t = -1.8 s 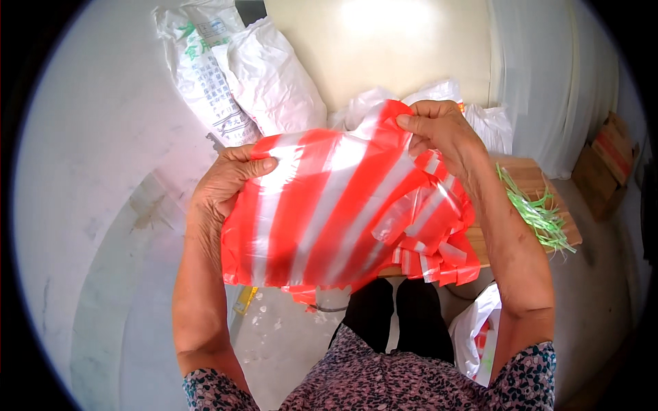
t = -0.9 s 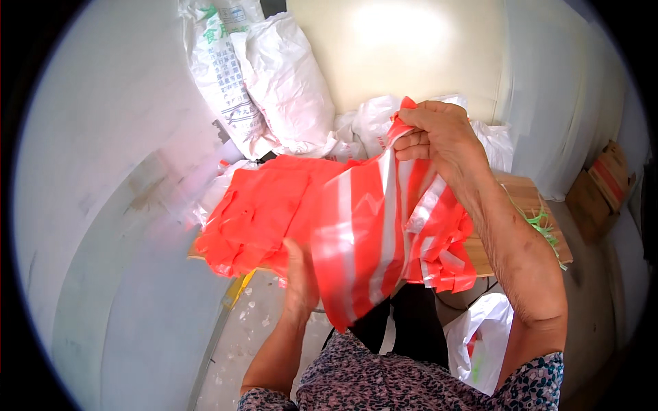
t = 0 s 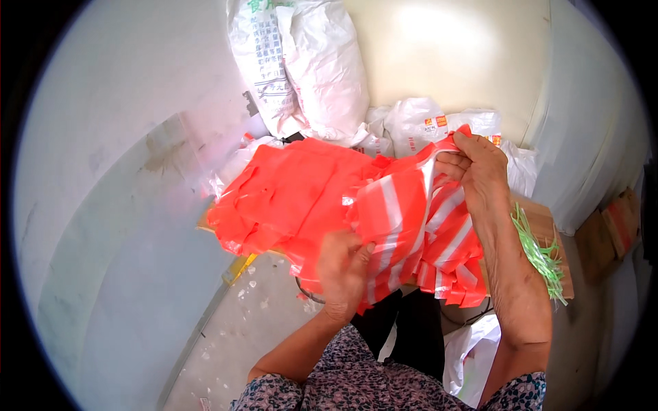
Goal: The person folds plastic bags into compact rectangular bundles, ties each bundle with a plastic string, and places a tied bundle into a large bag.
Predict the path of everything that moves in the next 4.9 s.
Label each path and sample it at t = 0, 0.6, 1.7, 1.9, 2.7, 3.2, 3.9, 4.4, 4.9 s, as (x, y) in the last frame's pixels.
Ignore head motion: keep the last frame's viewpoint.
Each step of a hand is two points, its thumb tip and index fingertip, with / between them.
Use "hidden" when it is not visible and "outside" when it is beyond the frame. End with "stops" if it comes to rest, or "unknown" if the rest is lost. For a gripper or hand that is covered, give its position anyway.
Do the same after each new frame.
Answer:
red and white striped plastic bags: (393, 221) (396, 216) (355, 236) (330, 241) (356, 270) (388, 271) (374, 276) (375, 314) (342, 229)
left hand: (371, 244)/(361, 245) (370, 216)/(372, 218) (337, 166)/(337, 146) (330, 168)/(327, 146) (281, 227)/(274, 207) (299, 244)/(297, 229) (297, 272)/(292, 249) (288, 306)/(297, 295) (267, 190)/(272, 185)
right hand: (458, 132)/(455, 138) (460, 139)/(454, 144) (373, 281)/(362, 292) (356, 274)/(342, 272) (431, 266)/(433, 256) (453, 276)/(457, 254) (461, 262)/(455, 243) (471, 303)/(470, 292) (432, 188)/(428, 188)

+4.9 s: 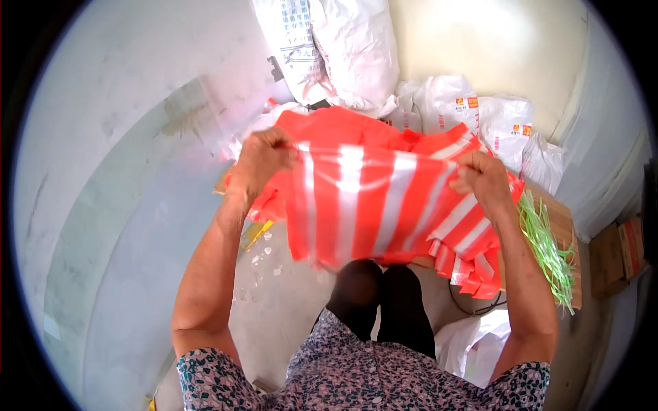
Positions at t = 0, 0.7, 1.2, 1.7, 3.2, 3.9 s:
left hand: (290, 157)/(295, 153) (305, 224)/(308, 221) (355, 248)/(355, 223) (360, 240)/(359, 216) (373, 229)/(367, 206) (370, 224)/(366, 204)
right hand: (461, 171)/(457, 170) (416, 241)/(412, 236) (416, 247)/(415, 244) (409, 243)/(410, 239) (382, 186)/(387, 178) (420, 182)/(420, 178)

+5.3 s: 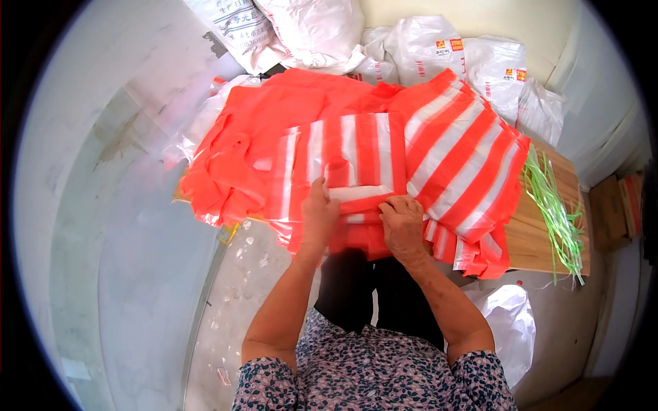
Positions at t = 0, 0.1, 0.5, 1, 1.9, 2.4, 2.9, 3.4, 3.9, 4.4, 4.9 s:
left hand: (333, 200)/(323, 179) (331, 199)/(321, 178) (333, 200)/(327, 184) (297, 217)/(288, 203) (283, 213)/(282, 206) (277, 207)/(274, 200) (272, 210)/(270, 199) (329, 219)/(319, 195) (333, 222)/(326, 203) (338, 220)/(340, 205) (338, 218)/(333, 206)
right hand: (382, 214)/(382, 203) (381, 214)/(381, 203) (376, 211)/(375, 201) (307, 158)/(309, 139) (299, 140)/(296, 131) (320, 147)/(311, 140) (354, 193)/(346, 195) (351, 197)/(342, 196) (360, 194)/(346, 196) (349, 178)/(348, 170) (349, 215)/(347, 205)

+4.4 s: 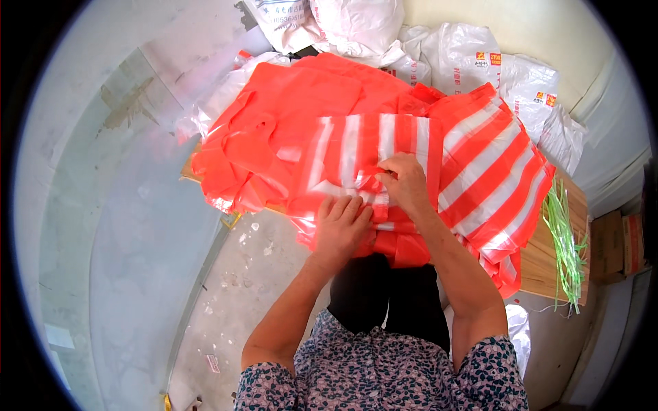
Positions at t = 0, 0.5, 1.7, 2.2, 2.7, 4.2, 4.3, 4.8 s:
red and white striped plastic bags: (368, 170) (368, 171) (370, 171) (371, 181) (369, 180) (360, 181) stops
left hand: (364, 222)/(368, 208) (365, 220)/(362, 208) (356, 213)/(362, 195) (356, 221)/(353, 210) (326, 195)/(324, 178) (316, 212)/(312, 201) (316, 215)/(311, 203) (314, 218)/(310, 207)
right hand: (380, 179)/(380, 171) (376, 219)/(376, 208) (387, 218)/(383, 207) (393, 219)/(382, 206) (393, 194)/(383, 188) (328, 163)/(310, 148) (336, 166)/(318, 153) (338, 159)/(323, 154)

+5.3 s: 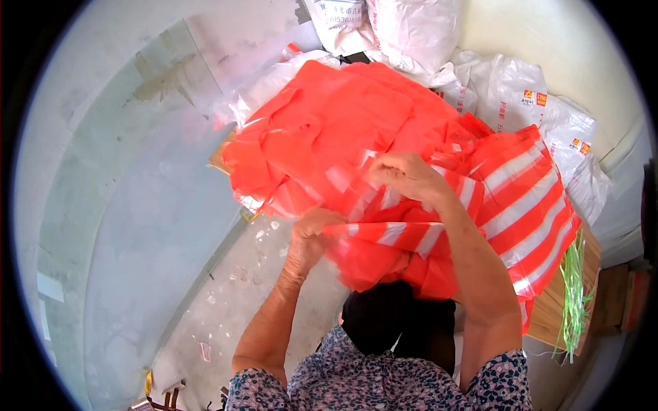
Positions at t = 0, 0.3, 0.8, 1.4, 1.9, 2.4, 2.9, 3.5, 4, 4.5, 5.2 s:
red and white striped plastic bags: (403, 211) (404, 206) (401, 223) (401, 226) (396, 224) (393, 236) (392, 236) (395, 238) (394, 228) (397, 226) (404, 225)
left hand: (347, 237)/(345, 224) (344, 236)/(343, 222) (326, 247)/(323, 232) (346, 268)/(345, 269) (372, 267)/(371, 259) (375, 267)/(379, 263) (375, 265)/(378, 262) (377, 267)/(378, 261) (378, 271)/(373, 253) (369, 268)/(370, 256) (366, 284)/(367, 272)
right hand: (383, 179)/(377, 162) (409, 245)/(397, 205) (407, 275)/(404, 259) (396, 293)/(401, 261) (397, 255)/(393, 238) (383, 194)/(368, 187) (370, 212)/(337, 200) (396, 212)/(383, 203) (405, 254)/(399, 250) (418, 281)/(416, 261) (406, 279)/(404, 255)

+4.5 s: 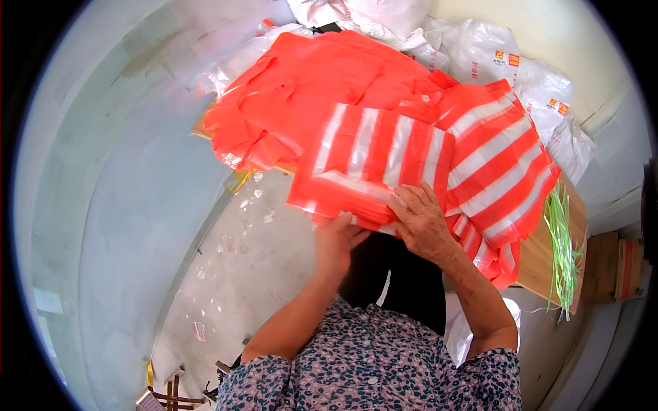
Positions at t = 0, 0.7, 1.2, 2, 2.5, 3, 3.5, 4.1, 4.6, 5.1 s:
red and white striped plastic bags: (372, 170) (379, 169) (380, 164) (378, 169) (376, 170) (380, 168) (382, 181) (380, 179) (381, 177) (374, 176)
left hand: (348, 213)/(349, 202) (346, 228)/(346, 217) (348, 205)/(361, 183) (331, 177)/(324, 164) (320, 154)/(307, 142) (363, 203)/(364, 165) (324, 185)/(329, 162) (324, 135)/(310, 156) (327, 136)/(315, 153) (380, 199)/(381, 198)
right hand: (398, 223)/(393, 202) (386, 222)/(381, 198) (394, 211)/(388, 196) (407, 176)/(410, 174) (412, 178)/(420, 176) (400, 204)/(396, 176) (426, 196)/(428, 182) (441, 171)/(446, 170) (445, 171)/(447, 174) (441, 172)/(444, 177)

